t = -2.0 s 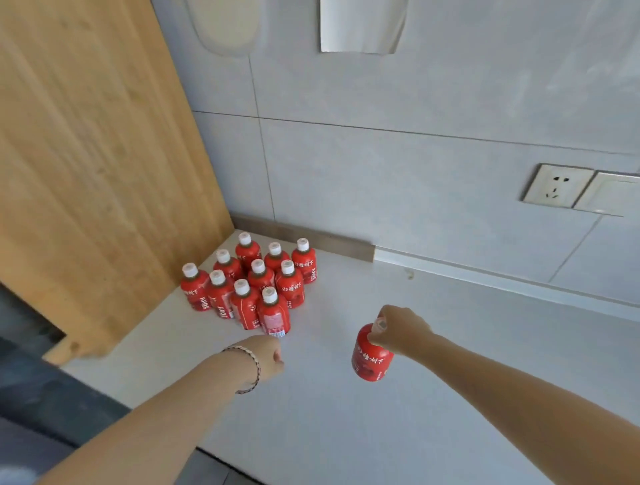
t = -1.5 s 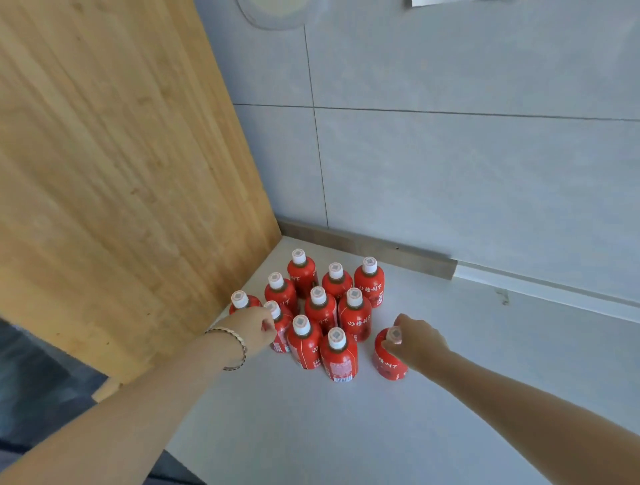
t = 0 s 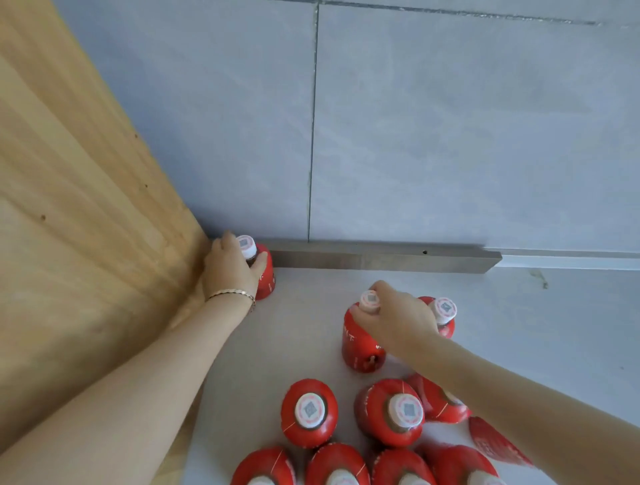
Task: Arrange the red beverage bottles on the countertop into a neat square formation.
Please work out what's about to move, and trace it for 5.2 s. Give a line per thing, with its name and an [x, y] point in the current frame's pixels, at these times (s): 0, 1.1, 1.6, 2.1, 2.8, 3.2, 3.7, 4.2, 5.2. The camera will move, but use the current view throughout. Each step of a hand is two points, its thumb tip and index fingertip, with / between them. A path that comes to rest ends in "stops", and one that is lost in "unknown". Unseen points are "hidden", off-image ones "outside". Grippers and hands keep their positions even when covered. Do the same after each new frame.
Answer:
red beverage bottle with white cap: [364, 335] [305, 266] [302, 271] stops
red beverage bottle with white cap: [438, 316] [421, 326] [336, 273] [342, 273] stops
red beverage bottle with white cap: [309, 412] [309, 412] [309, 412] [309, 412] [265, 326] [265, 323] [248, 308] [244, 307] [240, 308]
red beverage bottle with white cap: [390, 412] [390, 412] [390, 412] [391, 415] [376, 286] [378, 273] [385, 277] stops
red beverage bottle with white cap: [440, 399] [440, 399] [440, 399] [440, 399] [440, 399] [440, 399] [440, 399] [431, 393] [372, 400]
left hand: [264, 255]/[237, 250] [319, 269]/[294, 234] [302, 265]/[293, 230] [337, 337]/[318, 315] [272, 310]/[250, 309] [272, 303]/[246, 299] [265, 316]/[227, 296] [275, 346]/[244, 324] [276, 426]/[255, 434]
right hand: [354, 301]/[368, 297] [418, 315]/[430, 292] [334, 254]/[341, 248] [380, 423]/[380, 379] [378, 263]/[384, 255] [366, 274]/[395, 263] [367, 315]/[373, 301] [425, 379]/[434, 355] [355, 399]/[373, 359]

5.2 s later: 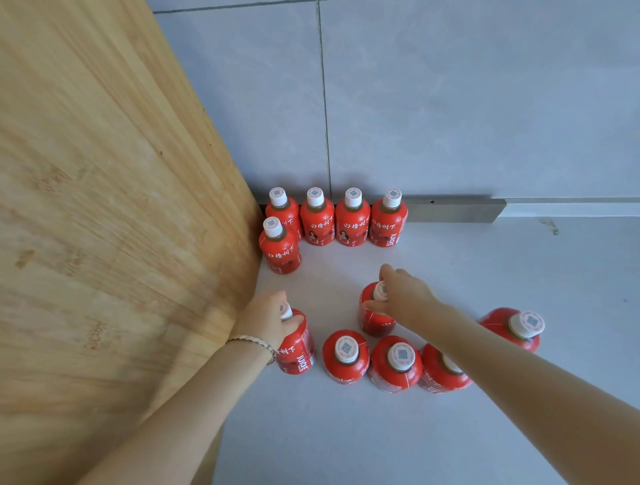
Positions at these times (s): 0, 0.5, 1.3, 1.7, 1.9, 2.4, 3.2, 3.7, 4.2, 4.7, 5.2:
red beverage bottle with white cap: [377, 308] [377, 307] [351, 246] [357, 249] [358, 251] [358, 249] [351, 244] stops
red beverage bottle with white cap: [293, 341] [322, 249] [320, 246] [312, 239] stops
red beverage bottle with white cap: [345, 356] [345, 356] [345, 356] [345, 356] [345, 356] [345, 356] [353, 358] [286, 296] [293, 275] [285, 267] [285, 267]
red beverage bottle with white cap: [395, 363] [395, 363] [395, 363] [395, 363] [394, 361] [390, 248] stops
red beverage bottle with white cap: [444, 369] [444, 369] [444, 369] [444, 369] [444, 369] [444, 369] [439, 365] [354, 306] [328, 275] [335, 277] [337, 279]
red beverage bottle with white cap: [512, 331] [512, 331] [512, 331] [512, 331] [512, 331] [512, 331] [512, 331] [512, 331] [512, 331] [512, 331] [473, 329]
left hand: [302, 313]/[287, 315] [329, 238]/[313, 233] [315, 253]/[311, 207] [359, 252]/[361, 218] [356, 239]/[362, 219] [350, 233]/[360, 219] [366, 354]/[348, 332] [296, 278]/[279, 278] [310, 273]/[280, 259] [327, 282]/[320, 243] [343, 277]/[329, 252]
right hand: [361, 300]/[378, 276] [362, 301]/[377, 278] [347, 252]/[363, 227] [396, 354]/[390, 325] [393, 373]/[386, 341] [388, 232]/[400, 234] [426, 353]/[444, 331] [350, 283]/[361, 276] [322, 281]/[341, 261] [421, 294]/[414, 279] [461, 300]/[469, 299]

